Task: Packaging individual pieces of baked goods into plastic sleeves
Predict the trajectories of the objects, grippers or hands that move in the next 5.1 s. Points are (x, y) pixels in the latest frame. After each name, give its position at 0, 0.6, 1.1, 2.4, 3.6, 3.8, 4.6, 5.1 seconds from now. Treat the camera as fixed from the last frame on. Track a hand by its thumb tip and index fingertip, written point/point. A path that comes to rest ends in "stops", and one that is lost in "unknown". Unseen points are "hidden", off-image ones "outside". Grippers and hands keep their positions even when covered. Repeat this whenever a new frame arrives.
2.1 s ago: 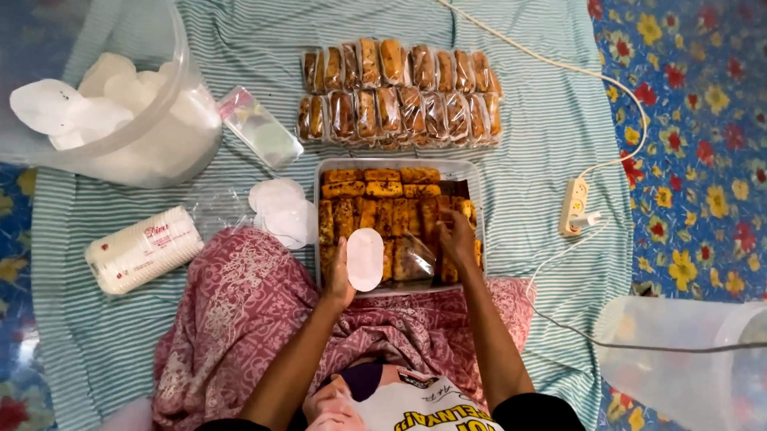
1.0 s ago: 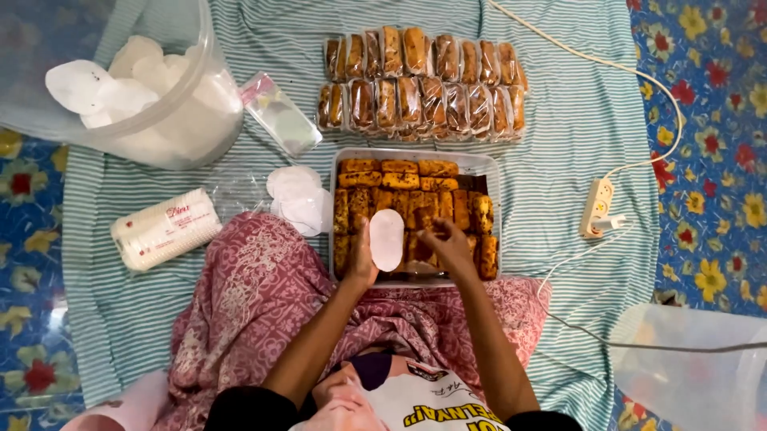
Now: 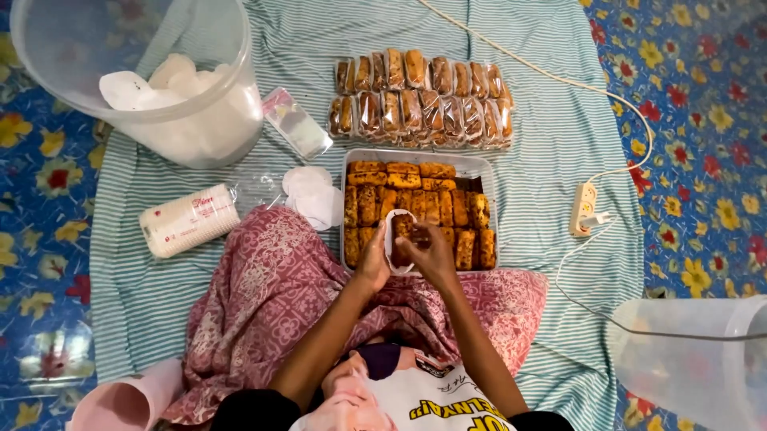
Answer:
white oval paper liner: (400, 241) (408, 255) (417, 248) (409, 210) (403, 206) stops
golden-brown cake bar: (403, 239) (410, 254) (414, 247) (406, 211) (403, 207) stops
clear plastic sleeve: hidden hidden hidden (425, 243) (458, 257) (449, 255) (433, 246) (435, 241)
left hand: (383, 216)/(402, 224) (415, 228)/(423, 239) (418, 278)/(412, 233) (402, 220)/(402, 204) (406, 219)/(401, 217) (432, 250)/(434, 211) (416, 227)/(418, 220) (411, 219)/(412, 213)
right hand: (397, 243)/(415, 228) (416, 257)/(415, 241) (422, 258)/(428, 238) (443, 248)/(449, 230) (481, 259)/(479, 253) (474, 258)/(473, 252) (457, 271)/(460, 264) (457, 262)/(465, 246)

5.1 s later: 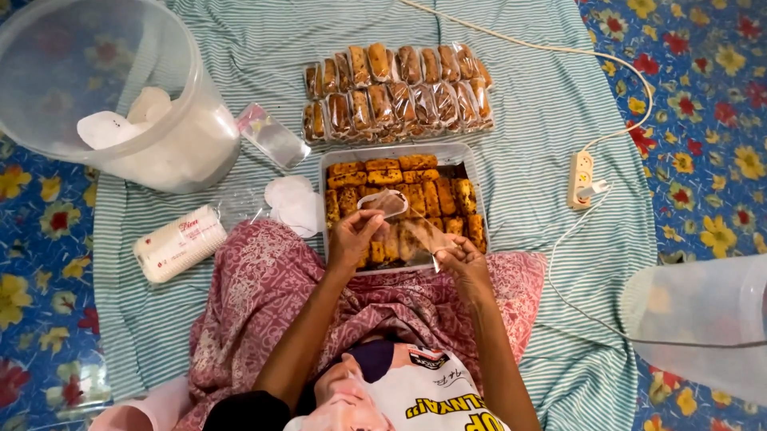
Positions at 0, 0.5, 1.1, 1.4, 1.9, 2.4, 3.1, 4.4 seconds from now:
clear plastic sleeve: (417, 235) (413, 229) (415, 230) (413, 232) (409, 230) (420, 228) (445, 246) (450, 229)
left hand: (381, 217)/(383, 211) (396, 231)/(389, 229) (424, 260)/(418, 248) (419, 259)/(418, 245) (411, 257)/(411, 253) (413, 254)/(415, 243) (426, 260)/(426, 257) (392, 219)/(385, 181)
right hand: (440, 254)/(448, 236) (433, 241)/(440, 235) (425, 247)/(428, 234) (422, 250)/(429, 237) (417, 258)/(424, 246) (420, 260)/(428, 258) (452, 233)/(428, 223) (465, 209)/(457, 205)

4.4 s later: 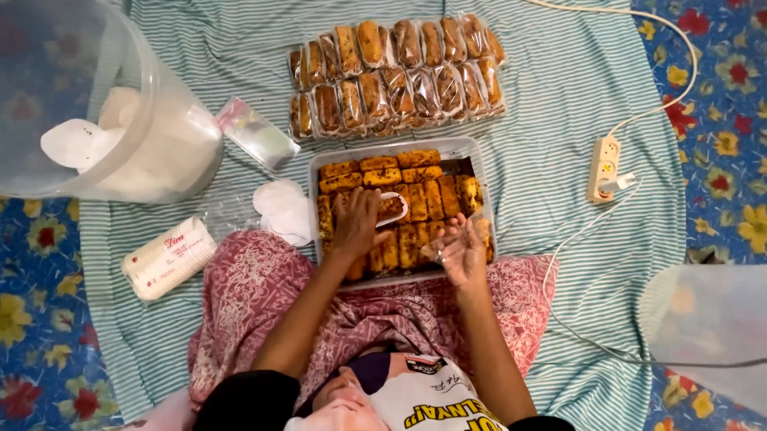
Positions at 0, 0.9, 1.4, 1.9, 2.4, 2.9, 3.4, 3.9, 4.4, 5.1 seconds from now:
white oval paper liner: (386, 210) (391, 213) (418, 286) (415, 288) (412, 285) (414, 281) (419, 284) (419, 269) (425, 277) (414, 271)
golden-brown cake bar: (385, 208) (390, 213) (414, 285) (415, 287) (412, 285) (414, 281) (416, 283) (418, 269) (421, 278) (412, 273)
clear plastic sleeve: (453, 241) (461, 237) (459, 242) (477, 251) (470, 240) (470, 243) (452, 237) (457, 231) (459, 227) (451, 233)
left hand: (389, 232)/(379, 192) (385, 228)/(382, 208) (414, 308)/(411, 278) (412, 308)/(410, 282) (405, 302)/(405, 283) (406, 298)/(408, 276) (417, 301)/(411, 274) (413, 285)/(411, 265) (415, 294)/(417, 271) (414, 300)/(412, 271)
right hand: (470, 219)/(460, 214) (490, 218)/(476, 205) (488, 226)/(474, 208) (482, 242)/(463, 223) (462, 247)/(444, 230) (465, 246)/(443, 230) (468, 240)/(441, 224) (464, 242)/(426, 227) (470, 249)/(438, 229) (454, 252)/(423, 231)

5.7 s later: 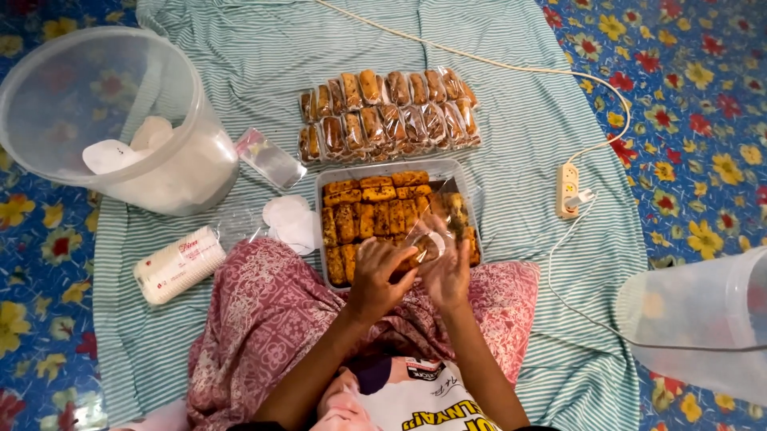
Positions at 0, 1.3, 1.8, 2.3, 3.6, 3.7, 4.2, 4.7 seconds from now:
white oval paper liner: (418, 254) (427, 229) (426, 224) (427, 229) (432, 233) (429, 232) (418, 219) (415, 218)
golden-brown cake bar: (415, 255) (424, 230) (425, 225) (426, 230) (432, 235) (429, 233) (416, 219) (414, 218)
clear plastic sleeve: (437, 224) (433, 217) (429, 221) (429, 229) (436, 230) (434, 230) (422, 225) (420, 224)
left hand: (416, 269)/(418, 248) (416, 258)/(410, 241) (421, 257)/(403, 233) (414, 265)/(408, 246) (419, 269)/(420, 263) (417, 265)/(414, 259) (409, 251)/(401, 244) (408, 247)/(396, 234)
right hand: (471, 238)/(435, 213) (450, 222)/(413, 215) (445, 228)/(410, 220) (445, 234)/(409, 226) (463, 222)/(414, 217) (458, 222)/(414, 217) (448, 212)/(405, 214) (461, 216)/(413, 204)

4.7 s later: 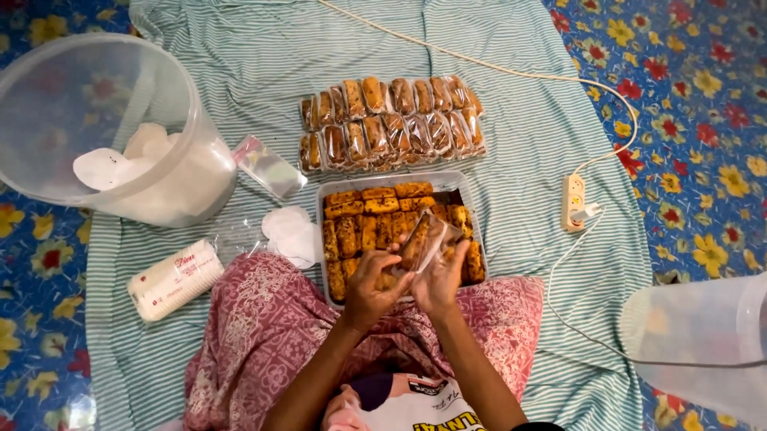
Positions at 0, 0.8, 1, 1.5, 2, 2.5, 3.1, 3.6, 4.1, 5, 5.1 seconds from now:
white oval paper liner: (418, 241) (425, 244) (429, 246) (434, 250) (431, 246) (431, 242) (434, 238) (436, 239) (439, 249) (429, 246) (429, 243)
golden-brown cake bar: (417, 241) (425, 241) (429, 245) (435, 247) (429, 239) (429, 233) (431, 228) (437, 229) (440, 241) (430, 239) (429, 236)
clear plastic sleeve: (424, 247) (417, 250) (423, 247) (430, 251) (429, 242) (429, 237) (432, 233) (436, 234) (439, 247) (429, 243) (429, 240)
left hand: (411, 273)/(399, 259) (370, 263)/(373, 260) (373, 275)/(371, 265) (413, 279)/(406, 282) (419, 269)/(414, 267) (416, 254)/(413, 257) (422, 249)/(421, 252) (419, 254)/(421, 250) (419, 261)/(423, 260) (405, 256)/(404, 255) (403, 253)/(404, 252)
right hand: (466, 239)/(416, 224) (425, 251)/(436, 229) (426, 249)/(441, 223) (432, 259)/(445, 232) (423, 253)/(439, 231) (426, 244)/(440, 225) (429, 240)/(440, 223) (435, 239)/(444, 224) (454, 245)/(459, 237) (460, 242)/(463, 245) (457, 239)/(461, 242)

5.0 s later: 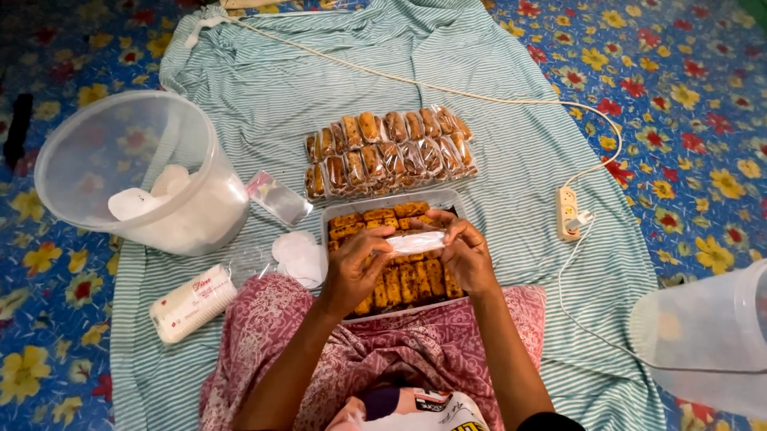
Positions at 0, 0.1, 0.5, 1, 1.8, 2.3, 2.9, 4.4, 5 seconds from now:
white oval paper liner: (416, 243) (416, 241) (413, 235) (416, 228) (419, 244) (426, 246) (440, 243) (429, 242) (424, 255)
golden-brown cake bar: (416, 237) (416, 235) (413, 229) (415, 221) (419, 239) (437, 248) (448, 247) (433, 243) (429, 257)
clear plastic sleeve: (416, 241) (416, 239) (413, 232) (415, 225) (419, 241) (430, 250) (436, 256) (426, 254) (423, 262)
left hand: (394, 252)/(392, 251) (392, 250)/(392, 248) (391, 245)/(396, 242) (401, 242)/(396, 239) (406, 265)/(407, 264) (417, 294)/(416, 295) (401, 283)/(391, 264) (405, 283)/(397, 266) (408, 293)/(400, 283)
right hand: (444, 239)/(448, 243) (442, 237)/(447, 240) (445, 231)/(446, 235) (436, 229)/(447, 219) (438, 255)/(428, 238) (433, 254)/(438, 245) (441, 248)/(459, 239) (421, 250)/(436, 237) (415, 265)/(431, 253)

